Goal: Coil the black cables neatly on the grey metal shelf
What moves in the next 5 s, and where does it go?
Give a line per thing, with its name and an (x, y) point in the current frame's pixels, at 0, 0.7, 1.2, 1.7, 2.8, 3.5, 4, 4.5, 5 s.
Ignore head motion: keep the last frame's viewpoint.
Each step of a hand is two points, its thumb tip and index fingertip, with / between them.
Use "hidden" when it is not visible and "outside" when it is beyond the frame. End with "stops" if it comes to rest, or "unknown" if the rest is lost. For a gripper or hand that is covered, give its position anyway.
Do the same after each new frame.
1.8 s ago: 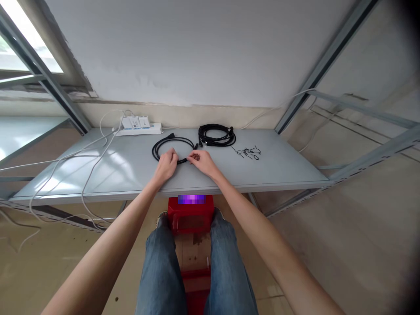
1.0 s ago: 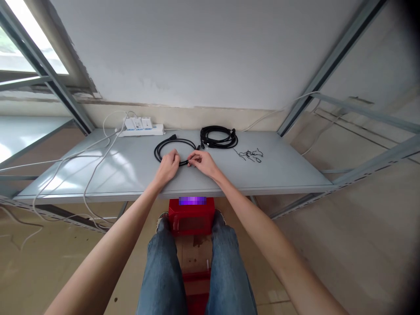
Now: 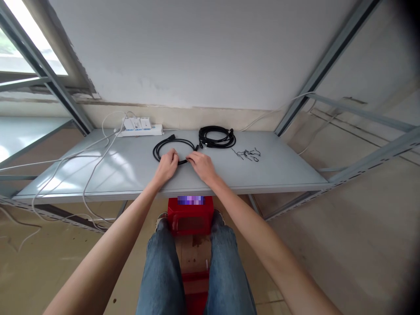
left hand: (176, 155)/(177, 160) (176, 156)/(178, 160) (181, 161)/(182, 164) (183, 164)/(182, 165) (183, 162)/(182, 166) (180, 162)/(183, 165) (181, 163)/(183, 165) stops

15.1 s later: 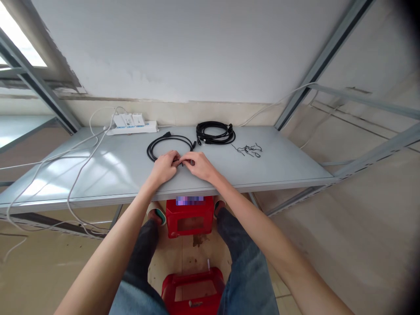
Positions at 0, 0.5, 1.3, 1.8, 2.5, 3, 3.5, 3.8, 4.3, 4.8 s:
thin coiled black cable: (170, 149) (170, 149) (170, 149) (170, 150) (171, 149) (169, 149) (171, 150) (168, 149) (168, 156) (149, 159)
left hand: (178, 162)/(179, 162) (179, 161)/(180, 162) (177, 162)/(179, 162) (178, 161)/(179, 162) (176, 163)/(180, 161) (176, 163)/(179, 161) (180, 165)/(182, 162) (179, 161)/(179, 163) (169, 173)/(173, 172) (128, 171)/(135, 157)
right hand: (185, 162)/(178, 165) (187, 162)/(178, 165) (185, 162)/(179, 163) (182, 160)/(183, 161) (185, 161)/(186, 164) (181, 161)/(185, 166) (193, 154)/(187, 155) (199, 153)/(191, 147) (207, 151)/(205, 140) (214, 155)/(208, 150)

